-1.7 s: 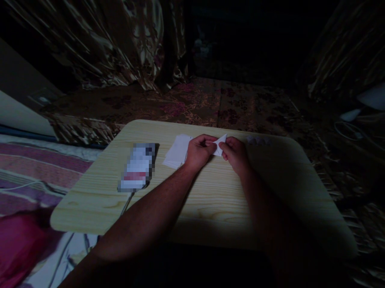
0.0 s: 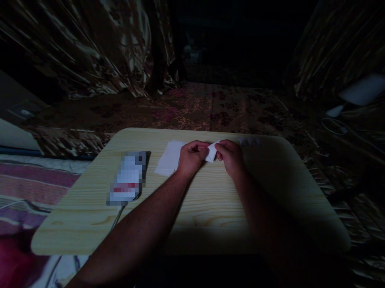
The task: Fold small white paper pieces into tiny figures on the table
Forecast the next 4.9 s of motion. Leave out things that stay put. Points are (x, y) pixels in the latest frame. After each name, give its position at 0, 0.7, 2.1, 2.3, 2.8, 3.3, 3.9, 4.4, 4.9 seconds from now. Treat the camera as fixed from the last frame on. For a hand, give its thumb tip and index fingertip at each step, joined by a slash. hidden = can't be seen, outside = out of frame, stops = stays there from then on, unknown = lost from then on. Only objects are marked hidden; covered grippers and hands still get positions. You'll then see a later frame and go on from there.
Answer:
small folded white paper: (212, 152) (213, 153) (209, 152) (208, 151) (208, 150) (207, 148) stops
left hand: (211, 149)/(209, 147) (212, 150)/(210, 148) (207, 149)/(206, 146) (206, 148)/(205, 146) (205, 147)/(204, 145) (204, 146)/(203, 143) (202, 145)/(201, 142) stops
right hand: (215, 144)/(217, 148) (219, 143)/(221, 145) (211, 148)/(212, 152) (211, 149)/(212, 154) (210, 150)/(211, 154) (209, 153)/(210, 156) stops

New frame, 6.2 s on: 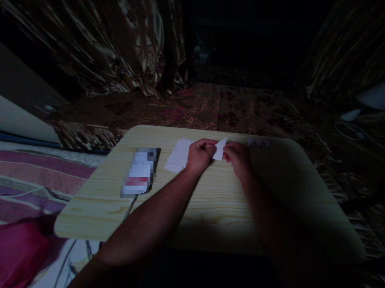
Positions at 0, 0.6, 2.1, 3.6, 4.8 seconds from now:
right hand: (224, 148)/(223, 149) (225, 147)/(225, 148) (229, 144)/(228, 143) (223, 152)/(217, 150) (219, 153)/(221, 154)

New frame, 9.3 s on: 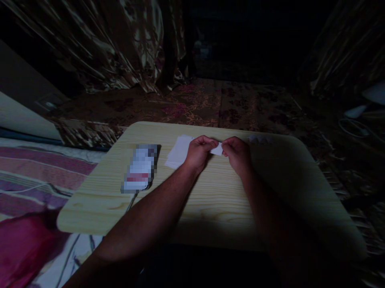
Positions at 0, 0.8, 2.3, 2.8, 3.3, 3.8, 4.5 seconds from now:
left hand: (219, 143)/(214, 144) (222, 145)/(215, 151) (221, 146)/(216, 153) (221, 147)/(217, 153) (220, 148)/(217, 152) (220, 143)/(217, 148) (217, 141)/(212, 144)
right hand: (223, 144)/(222, 146) (227, 145)/(228, 147) (229, 144)/(229, 145) (230, 143)/(230, 145) (230, 143)/(230, 145) (230, 141)/(230, 143) (223, 145)/(222, 145)

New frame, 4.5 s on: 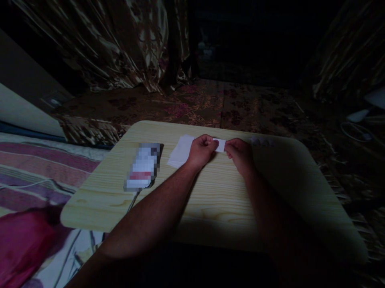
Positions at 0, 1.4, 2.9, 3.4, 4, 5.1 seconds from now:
left hand: (219, 141)/(215, 144) (223, 146)/(218, 148) (224, 148)/(219, 150) (225, 149)/(220, 151) (225, 150)/(220, 153) (224, 148)/(219, 147)

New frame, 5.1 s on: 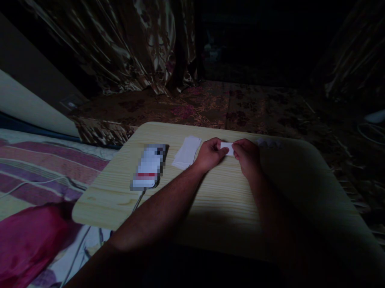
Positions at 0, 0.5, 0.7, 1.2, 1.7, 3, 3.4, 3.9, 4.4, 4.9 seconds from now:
left hand: (229, 149)/(224, 148) (224, 144)/(225, 140) (228, 146)/(228, 140) (225, 150)/(228, 139) (223, 150)/(228, 138) (225, 147)/(226, 144) stops

